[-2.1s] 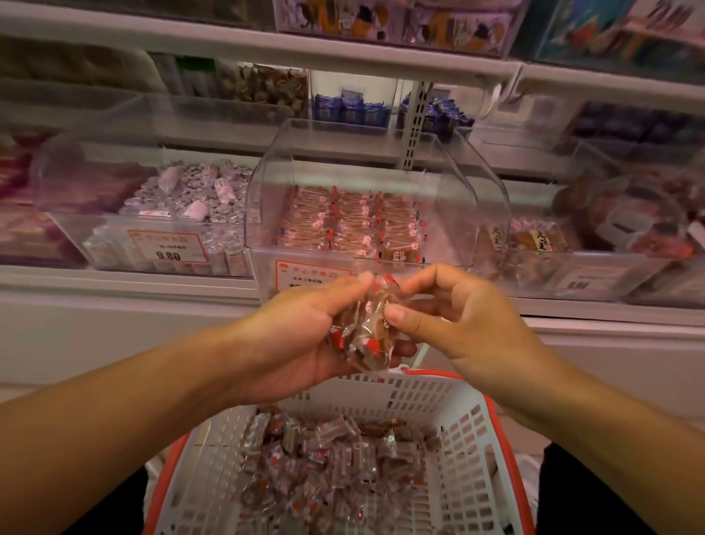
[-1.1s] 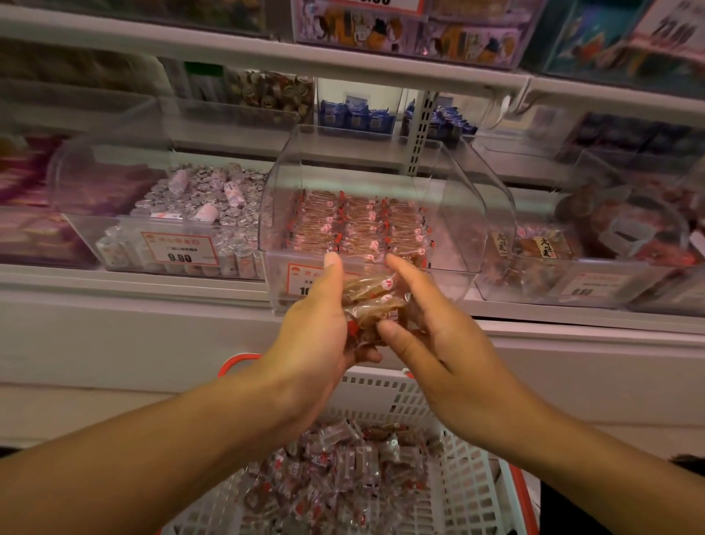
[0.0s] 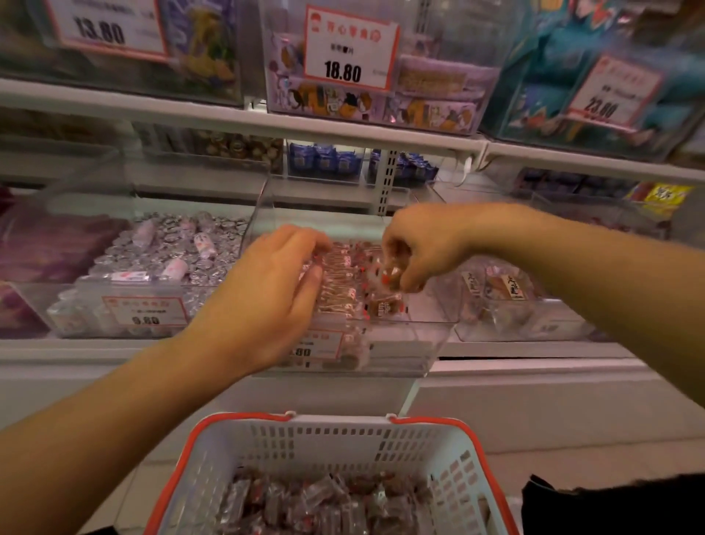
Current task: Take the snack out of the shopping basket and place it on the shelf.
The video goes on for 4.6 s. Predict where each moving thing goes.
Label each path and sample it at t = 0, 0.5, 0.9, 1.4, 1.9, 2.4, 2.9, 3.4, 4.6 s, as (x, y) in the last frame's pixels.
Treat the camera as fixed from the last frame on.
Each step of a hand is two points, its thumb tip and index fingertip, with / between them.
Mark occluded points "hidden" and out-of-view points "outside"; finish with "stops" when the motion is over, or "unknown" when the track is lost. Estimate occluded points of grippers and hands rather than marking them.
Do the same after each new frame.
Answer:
bunch of clear-wrapped brown snacks: (388, 276) (384, 298) (382, 299) (384, 300) (389, 299) (389, 299) hidden hidden hidden
left hand: (318, 267)/(329, 249) (315, 295)/(328, 299) (314, 292)/(328, 297) (316, 290)/(329, 296) (339, 302)/(326, 314) outside outside (267, 531)/outside (359, 460)/(340, 397)
right hand: (400, 291)/(403, 273) (396, 315)/(394, 296) (401, 307)/(393, 296) (388, 315)/(390, 303) (374, 280)/(383, 280) outside outside/(341, 485) (326, 516)/(339, 516) (397, 447)/(380, 447)

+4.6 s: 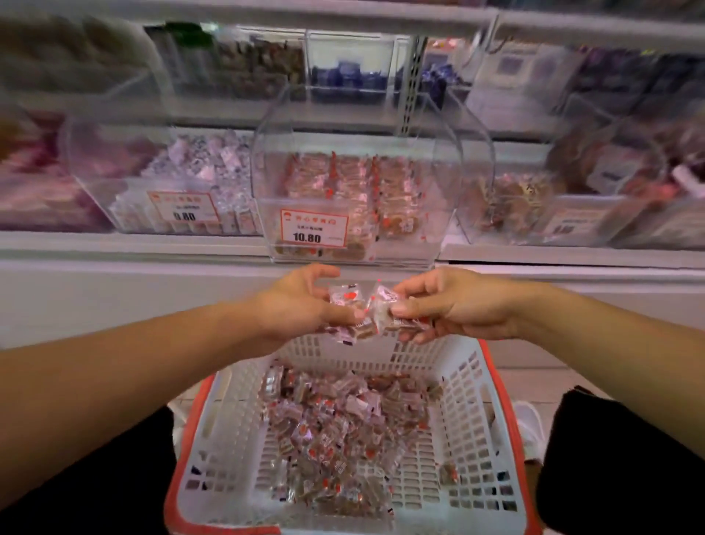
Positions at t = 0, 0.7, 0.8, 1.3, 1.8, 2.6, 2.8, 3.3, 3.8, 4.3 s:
bunch of clear-wrapped brown snacks: (377, 311) (373, 250) (370, 242) (368, 237) (383, 132) (386, 190) (385, 195) (385, 203) (379, 156) hidden
left hand: (360, 321)/(348, 278) (366, 224)/(408, 249) (366, 219)/(407, 242) (381, 222)/(393, 234) (384, 134)/(391, 123) (363, 178)/(370, 187) (368, 182)/(368, 192) (369, 183)/(370, 196) (363, 161)/(352, 173) (307, 460)/(294, 425)
right hand: (393, 311)/(381, 317) (381, 257)/(378, 224) (384, 243)/(377, 208) (362, 267)/(353, 183) (378, 164)/(366, 135) (401, 222)/(402, 190) (399, 233)/(393, 199) (402, 220)/(390, 194) (375, 186)/(371, 186) (383, 474)/(383, 419)

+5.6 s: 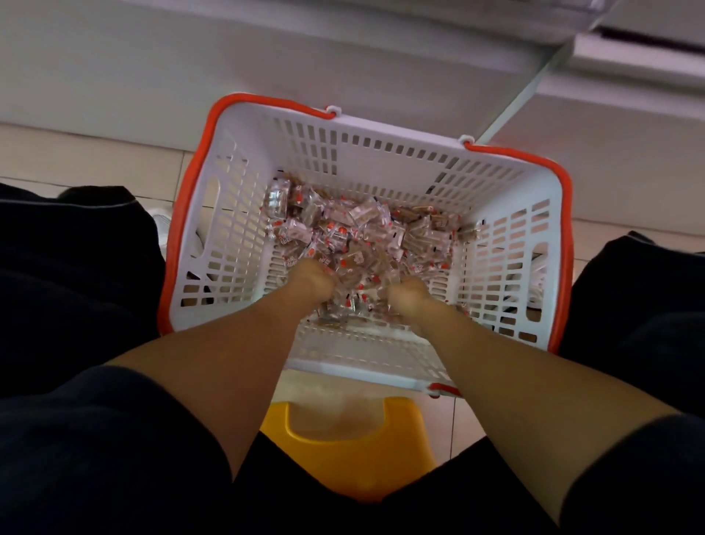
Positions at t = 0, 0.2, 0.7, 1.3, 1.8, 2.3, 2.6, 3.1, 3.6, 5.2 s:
bunch of clear-wrapped brown snacks: (359, 285) (360, 276) (358, 274) (353, 268) (357, 257) (360, 249) (365, 250) (365, 241) (425, 156) outside
left hand: (331, 285)/(333, 284) (336, 280)/(340, 282) (341, 250)/(358, 266) (342, 246)/(344, 257) (344, 244)/(357, 244) (342, 237)/(357, 246) (351, 247)/(367, 250) (352, 215)/(372, 234) (411, 108)/(439, 121) outside
right hand: (380, 296)/(383, 290) (369, 272)/(368, 272) (355, 281)/(348, 276) (363, 271)/(361, 271) (359, 261)/(366, 261) (352, 260)/(361, 252) (358, 252)/(379, 225) (350, 253)/(364, 217) (413, 185)/(426, 141) unknown

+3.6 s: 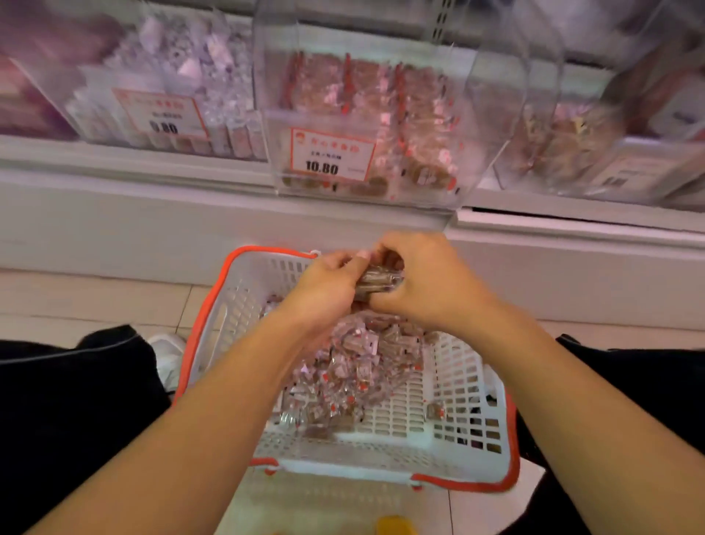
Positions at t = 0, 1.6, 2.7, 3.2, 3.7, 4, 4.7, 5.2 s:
bunch of clear-wrapped brown snacks: (377, 280) (440, 159) (427, 156) (429, 173) (430, 171) (432, 163) hidden hidden
left hand: (364, 253)/(382, 260) (426, 141)/(412, 126) (418, 136)/(445, 113) (400, 153)/(381, 137) (384, 163)/(373, 139) (358, 116)/(358, 83) (329, 124)/(336, 123) (340, 144)/(341, 121)

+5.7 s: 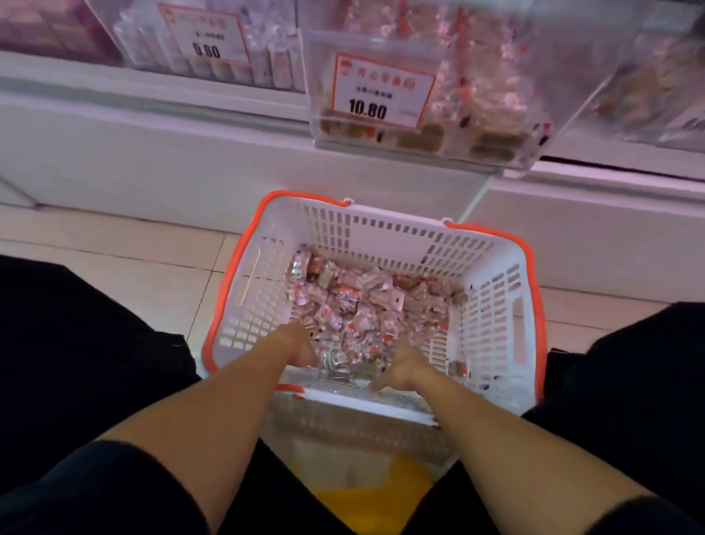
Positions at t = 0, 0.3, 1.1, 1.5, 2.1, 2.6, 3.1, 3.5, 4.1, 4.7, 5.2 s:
bunch of clear-wrapped brown snacks: hidden hidden hidden hidden (419, 319) (456, 266) (510, 189) (523, 198) (491, 207) outside outside
left hand: (322, 361)/(298, 336) (348, 346)/(305, 320) (358, 302)/(360, 312) (359, 307)/(367, 310) (396, 327)/(389, 328) (417, 262)/(422, 251) (477, 184)/(497, 216) (482, 233)/(516, 222) (474, 259)/(490, 228) outside outside
right hand: (361, 381)/(401, 334) (371, 343)/(412, 304) (424, 304)/(447, 297) (473, 275)/(475, 296) (440, 308)/(452, 298) (482, 266)/(468, 250) (507, 211)/(492, 169) (525, 201)/(516, 173) (482, 235)/(494, 177) outside outside

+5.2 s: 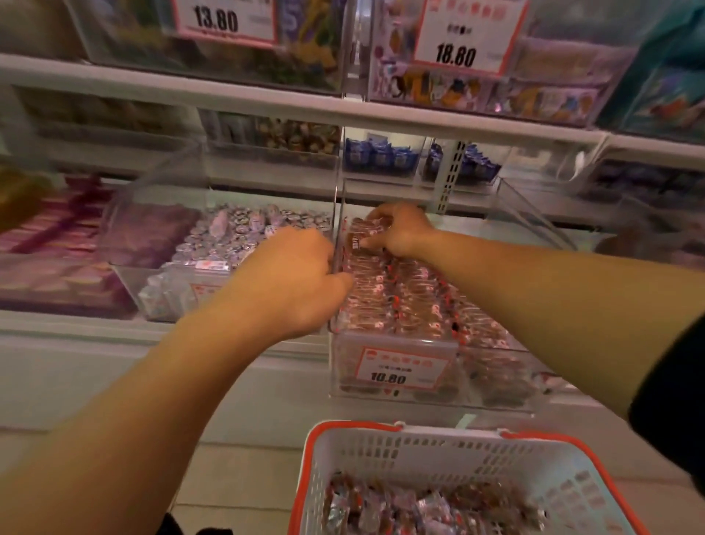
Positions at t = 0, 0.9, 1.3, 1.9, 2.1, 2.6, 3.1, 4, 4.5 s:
bunch of clear-wrapped brown snacks: hidden hidden hidden hidden hidden outside outside outside (493, 489)
left hand: (341, 271)/(318, 288) (458, 352)/(432, 382) outside outside outside outside outside outside (497, 469)/(510, 512)
right hand: (357, 248)/(366, 223) (531, 304)/(527, 319) outside outside outside outside outside outside (503, 520)/(496, 419)

